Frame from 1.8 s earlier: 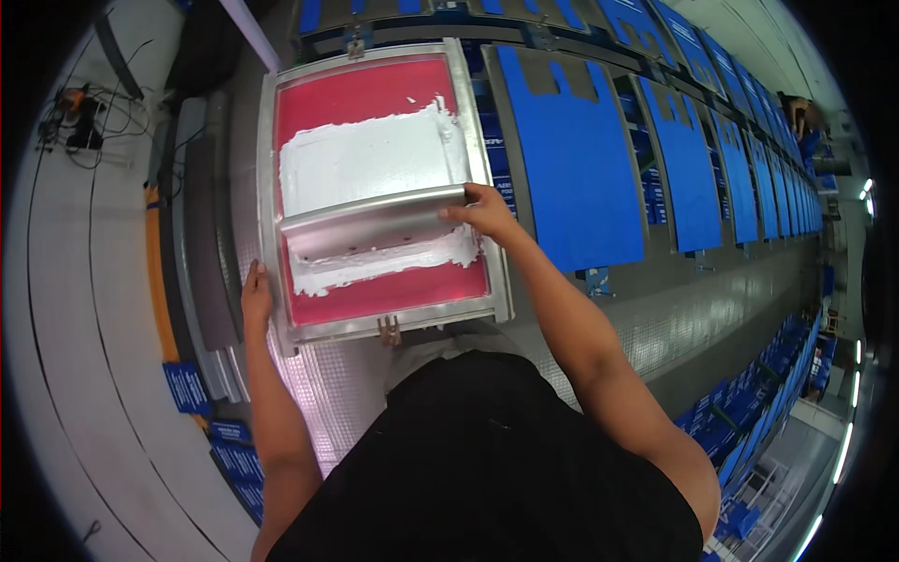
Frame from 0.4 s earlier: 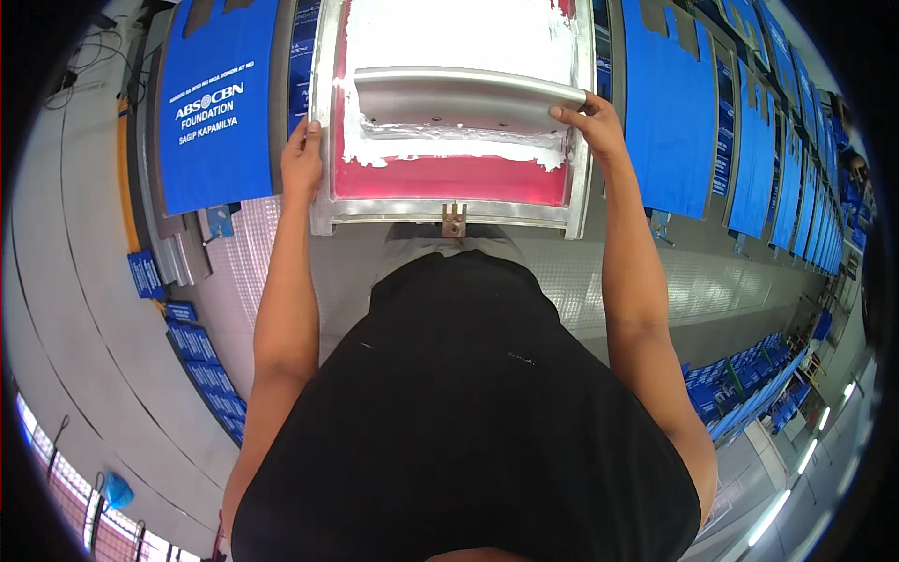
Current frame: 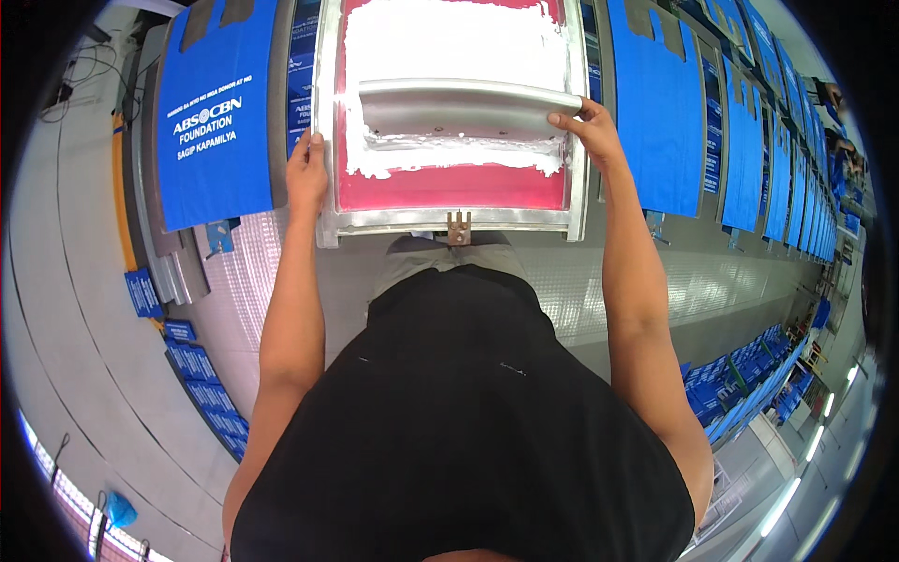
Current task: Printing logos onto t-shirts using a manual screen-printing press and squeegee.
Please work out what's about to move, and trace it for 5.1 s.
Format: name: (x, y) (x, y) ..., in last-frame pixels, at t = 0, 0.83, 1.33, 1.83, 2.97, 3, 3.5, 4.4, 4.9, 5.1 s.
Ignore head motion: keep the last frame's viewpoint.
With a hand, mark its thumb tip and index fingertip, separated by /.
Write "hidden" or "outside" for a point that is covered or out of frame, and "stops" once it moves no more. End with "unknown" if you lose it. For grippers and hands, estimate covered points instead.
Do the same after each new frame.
metal screen-printing frame with red mesh: (455, 90) (456, 64) (456, 64) (456, 64) (456, 64) (456, 64) (456, 64) (456, 64) (446, 77) (454, 75)
metal-handled squeegee: (466, 110) (460, 37) (471, 175) (459, 60) (456, 54) (456, 38) (455, 82) (441, 2) outside (435, 2)
left hand: (316, 135)/(312, 132) (378, 62)/(381, 43) (389, 190)/(392, 170) (389, 75)/(385, 59) (390, 79)/(386, 60) (395, 47)/(386, 32) (384, 90)/(382, 73) outside (466, 251)/(456, 264) (471, 244)/(465, 267)
right hand: (551, 119)/(554, 103) (542, 60)/(530, 48) (555, 183)/(545, 166) (540, 79)/(526, 59) (541, 81)/(527, 64) (538, 54)/(525, 39) (538, 100)/(525, 81) (533, 13)/outside (512, 3)/outside (514, 14)/outside

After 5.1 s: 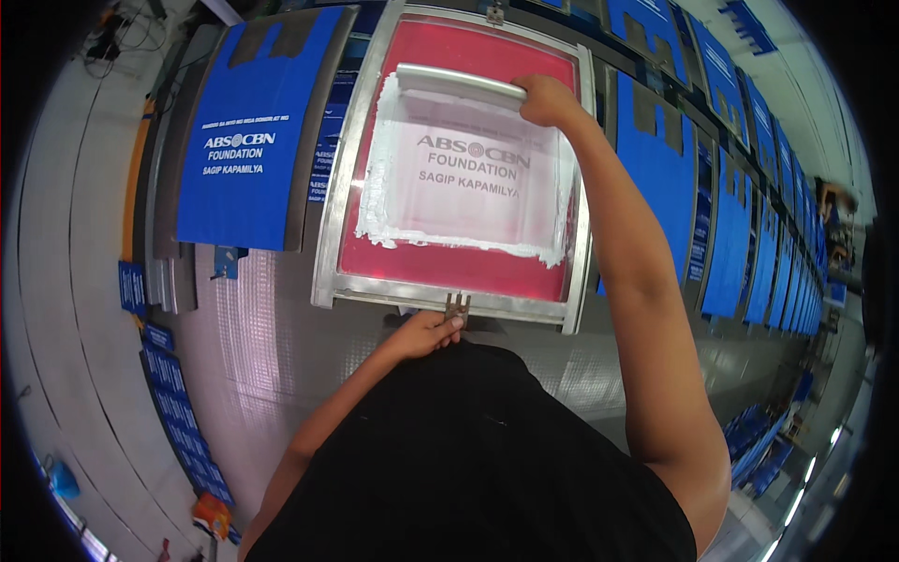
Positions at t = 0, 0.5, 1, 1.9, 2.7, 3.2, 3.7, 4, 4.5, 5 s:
metal screen-printing frame with red mesh: (466, 157) (462, 158) (454, 162) (637, 211) (604, 182) (471, 161) (466, 166) (461, 176) (466, 159) (466, 159)
metal-handled squeegee: (462, 84) (452, 249) (462, 194) (645, 246) (625, 232) (475, 205) (474, 188) (468, 196) (464, 238) (473, 125)
left hand: (461, 321)/(453, 341) (448, 306)/(440, 327) (328, 203)/(310, 201) (575, 240)/(555, 222) (520, 236)/(489, 216) (337, 209)/(327, 199) (344, 194)/(332, 189) (337, 196)/(326, 188) (395, 227)/(378, 193) (401, 140)/(409, 120)
right hand: (530, 106)/(513, 85) (513, 264)/(504, 242) (538, 206)/(537, 195) (694, 265)/(694, 255) (685, 259)/(684, 240) (557, 221)/(559, 206) (552, 208)/(554, 191) (547, 213)/(549, 197) (553, 258)/(550, 238) (538, 154)/(532, 143)

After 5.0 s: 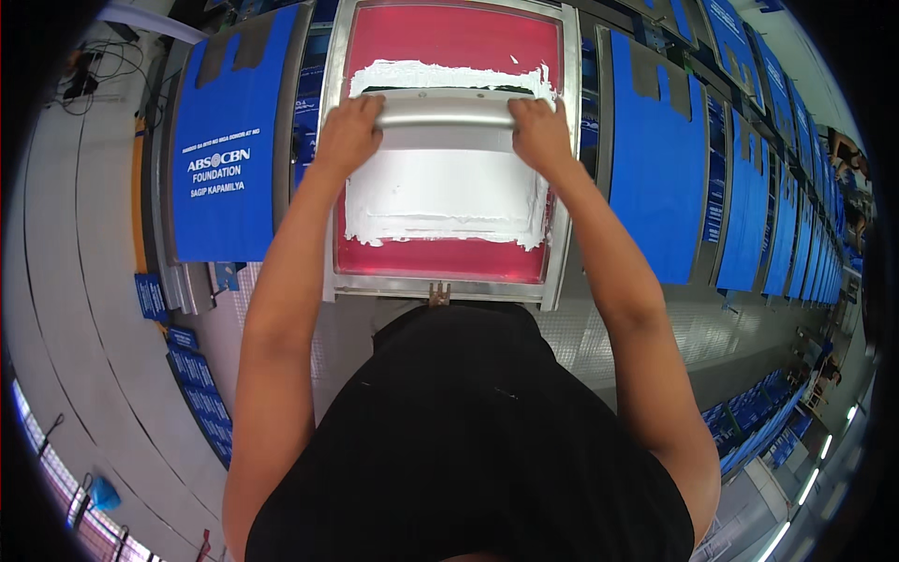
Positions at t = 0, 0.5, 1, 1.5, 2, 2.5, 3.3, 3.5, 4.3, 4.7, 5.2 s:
metal-handled squeegee: (447, 108) (442, 248) (450, 107) (444, 173) (444, 246) (435, 67) (428, 109) (431, 249) (451, 171) (459, 189) (457, 192)
left hand: (374, 134)/(379, 112) (374, 262)/(374, 243) (390, 113)/(380, 100) (371, 185)/(374, 167) (372, 252)/(380, 229) (367, 70)/(339, 40) (448, 311)/(447, 328) (450, 304)/(447, 321) (322, 200)/(311, 194) (321, 212)/(317, 200) (321, 214)/(318, 205)
right hand: (521, 131)/(514, 120) (523, 256)/(514, 241) (525, 126)/(515, 107) (523, 190)/(509, 168) (521, 255)/(508, 236) (536, 76)/(515, 57) (499, 128)/(479, 108) (498, 263)/(481, 245) (527, 189)/(530, 177) (540, 207)/(545, 191) (539, 203)/(542, 187)

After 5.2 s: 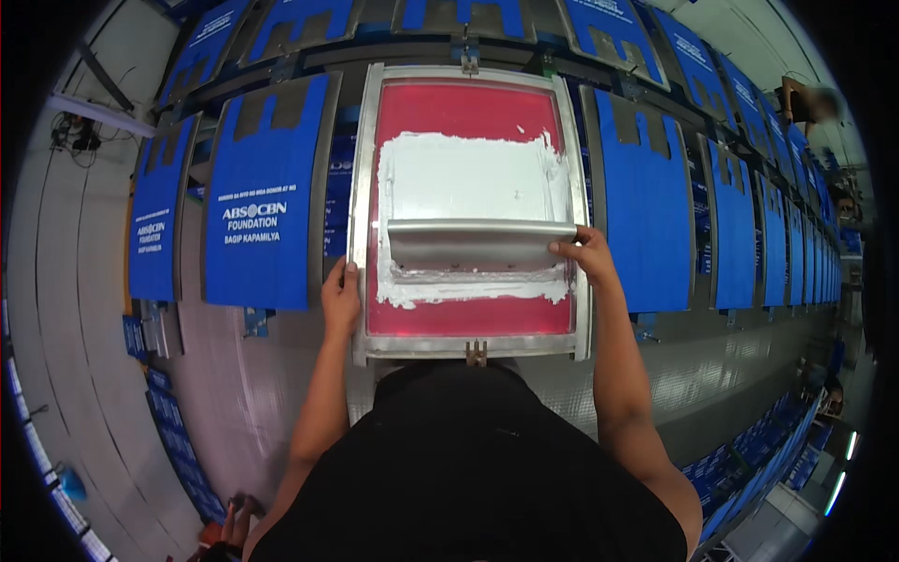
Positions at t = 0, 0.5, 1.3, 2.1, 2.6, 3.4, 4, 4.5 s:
metal-handled squeegee: (479, 244) (481, 227) (484, 232) (477, 302) (472, 186) (477, 292) (477, 290) (460, 128)
left hand: (353, 265)/(348, 258) (357, 246)/(350, 241) (416, 231)/(414, 224) (413, 321)/(417, 301) (422, 195)/(408, 180) (416, 300)/(423, 278) (413, 300)/(420, 281) (411, 127)/(390, 99)
right hand: (553, 250)/(554, 235) (551, 235)/(554, 220) (559, 244)/(552, 236) (550, 308)/(539, 294) (545, 196)/(532, 179) (547, 295)/(531, 277) (546, 293)/(532, 277) (545, 137)/(525, 120)

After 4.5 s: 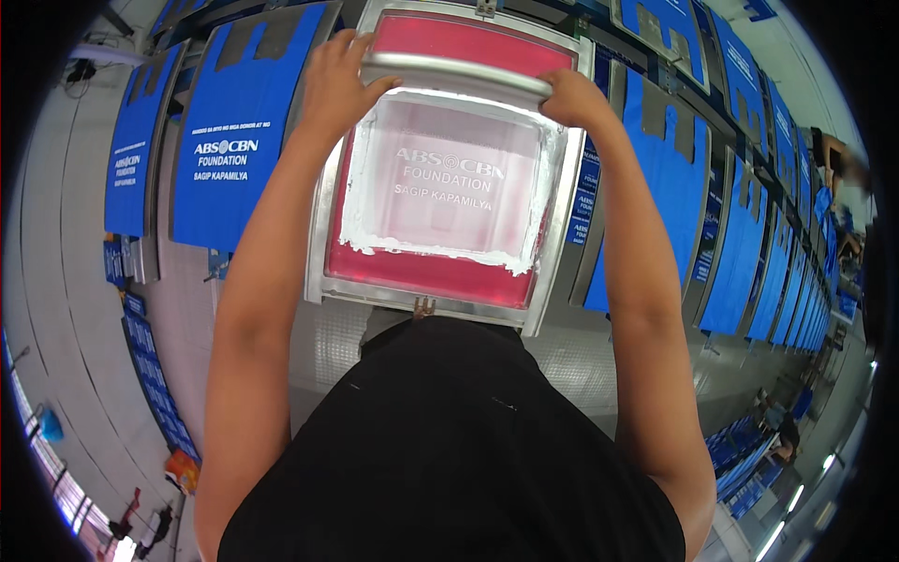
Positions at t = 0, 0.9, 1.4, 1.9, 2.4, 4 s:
metal-handled squeegee: (457, 76) (432, 189) (453, 185) (451, 113) (440, 268) (434, 266)
left hand: (393, 68)/(373, 35) (431, 331)/(426, 346) (426, 318)/(419, 333) (411, 147)/(405, 106) (369, 271)/(375, 251) (362, 269)/(373, 248)
right hand: (554, 104)/(536, 81) (503, 217)/(484, 188) (529, 216)/(514, 192) (502, 126)/(499, 106) (520, 283)/(513, 262) (514, 283)/(499, 261)

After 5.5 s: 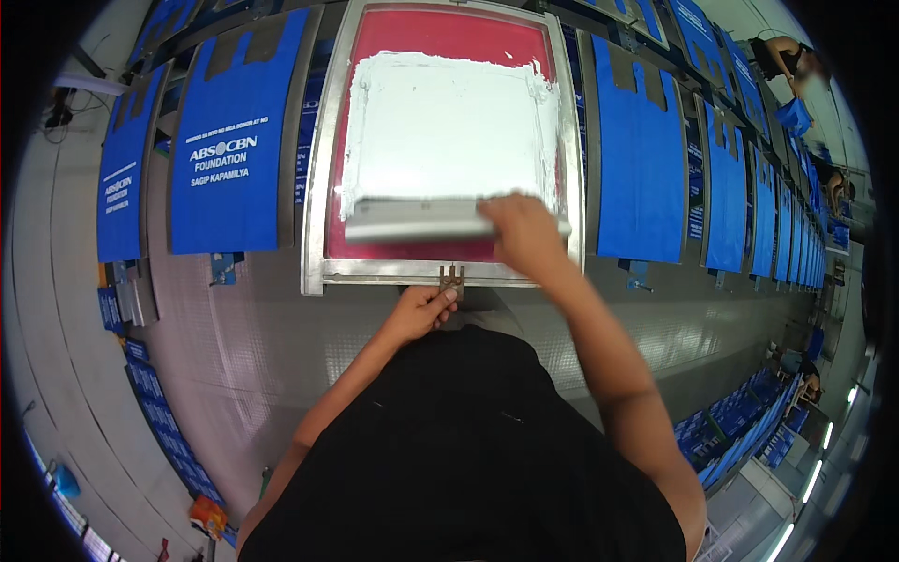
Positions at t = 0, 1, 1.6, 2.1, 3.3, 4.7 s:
metal screen-printing frame with red mesh: (445, 132) (464, 144) (631, 173) (629, 176) (627, 178) (667, 179)
metal-handled squeegee: (447, 221) (567, 136) (698, 185) (696, 181) (700, 170) (664, 237)
left hand: (454, 291)/(452, 310) (321, 195)/(310, 193) (563, 204)/(542, 192) (560, 192)/(542, 184) (625, 304)/(612, 301) (625, 241)/(631, 225)
right hand: (503, 230)/(483, 207) (573, 162)/(567, 155) (704, 207)/(695, 198) (701, 201)/(692, 192) (708, 203)/(703, 192) (697, 247)/(692, 236)

